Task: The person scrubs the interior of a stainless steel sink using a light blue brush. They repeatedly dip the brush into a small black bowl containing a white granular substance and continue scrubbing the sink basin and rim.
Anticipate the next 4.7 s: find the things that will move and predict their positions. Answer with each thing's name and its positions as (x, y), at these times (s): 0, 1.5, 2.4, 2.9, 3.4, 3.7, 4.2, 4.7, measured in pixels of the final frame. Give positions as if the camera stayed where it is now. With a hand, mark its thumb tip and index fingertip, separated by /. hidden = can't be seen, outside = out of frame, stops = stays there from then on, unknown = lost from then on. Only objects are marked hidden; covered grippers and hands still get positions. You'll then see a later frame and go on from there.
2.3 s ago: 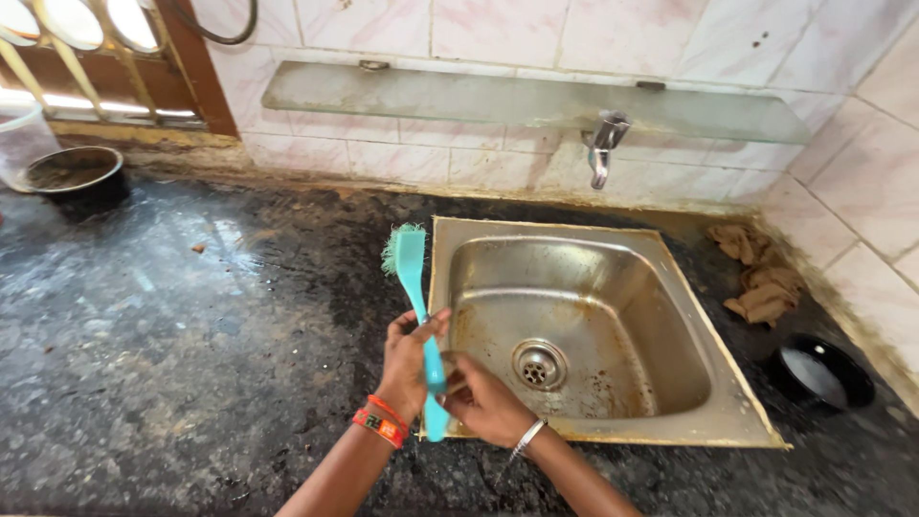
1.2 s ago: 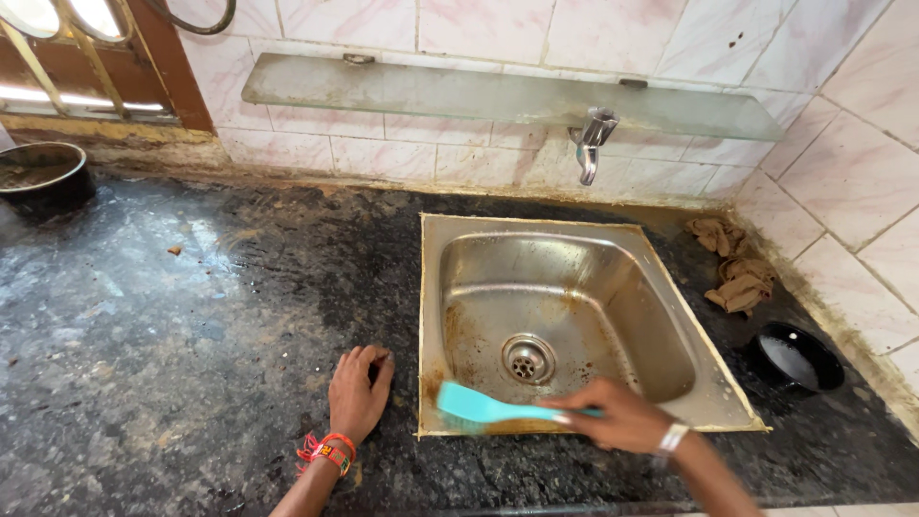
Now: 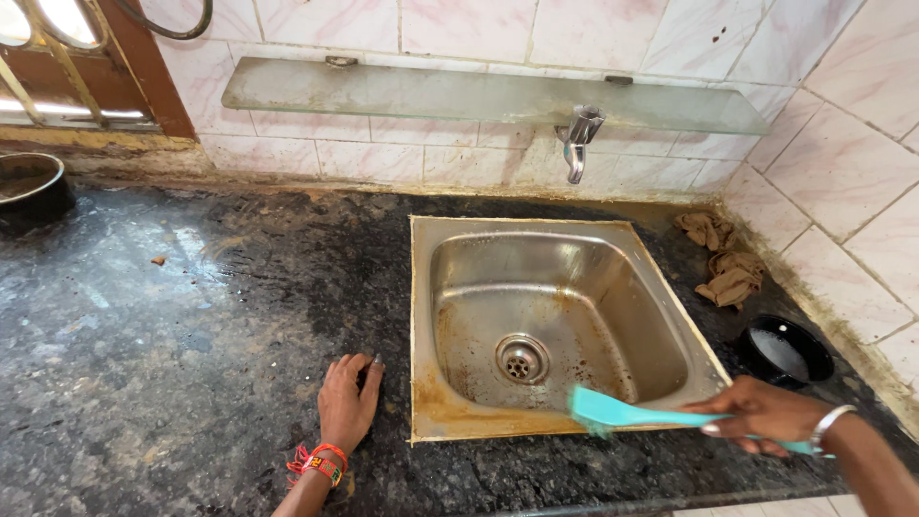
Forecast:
light blue scrub brush: (678, 418) (476, 374) (510, 412) (650, 414) (614, 405) (709, 415) (495, 374) (541, 368)
right hand: (698, 427)/(671, 410) (493, 385)/(483, 375) (543, 420)/(526, 408) (687, 426)/(663, 415) (646, 414)/(619, 404) (732, 422)/(716, 415) (502, 376)/(503, 376) (548, 384)/(530, 371)

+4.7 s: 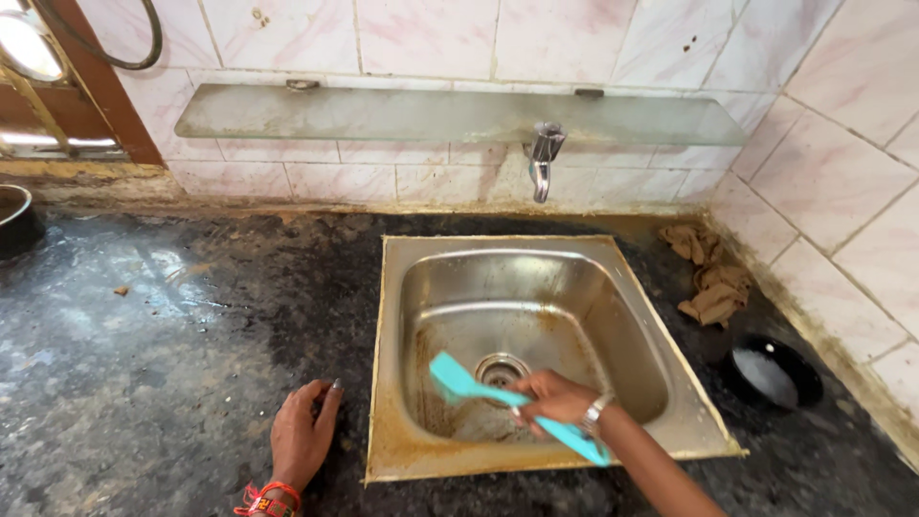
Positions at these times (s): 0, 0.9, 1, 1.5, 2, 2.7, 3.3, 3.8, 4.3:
light blue scrub brush: (508, 398) (446, 386) (455, 401) (448, 312) (457, 342) (481, 339) (436, 341) (436, 311) (437, 343)
left hand: (341, 391)/(333, 388) (389, 345)/(373, 323) stops
right hand: (514, 416)/(498, 401) (452, 387)/(462, 394) (462, 396)/(474, 405) (452, 314)/(461, 327) (464, 342)/(459, 346) (477, 341)/(473, 340) (437, 330)/(430, 329) stops

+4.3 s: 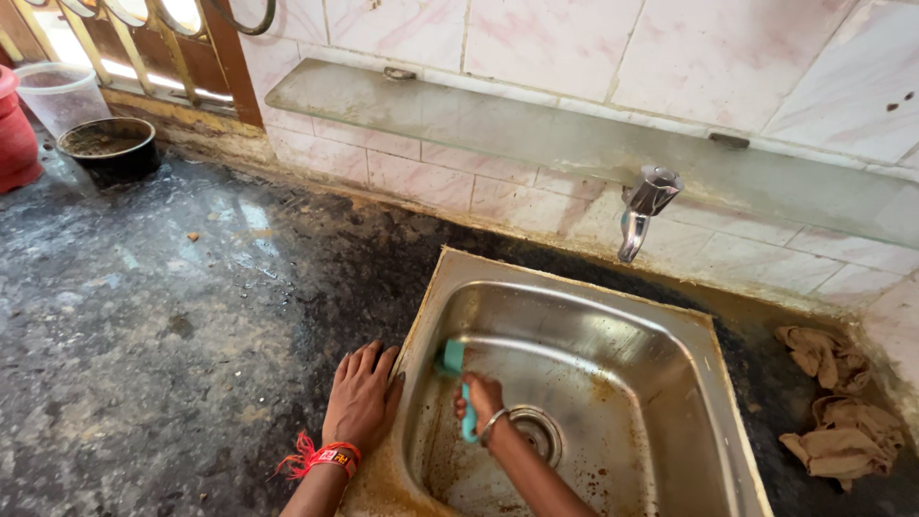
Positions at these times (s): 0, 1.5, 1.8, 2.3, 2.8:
light blue scrub brush: (464, 383) (463, 473) (500, 485) (495, 485) (490, 486)
right hand: (467, 370)/(461, 363) (472, 484)/(459, 474) (523, 489)/(497, 483) (503, 486)/(482, 481) (505, 492)/(488, 481)

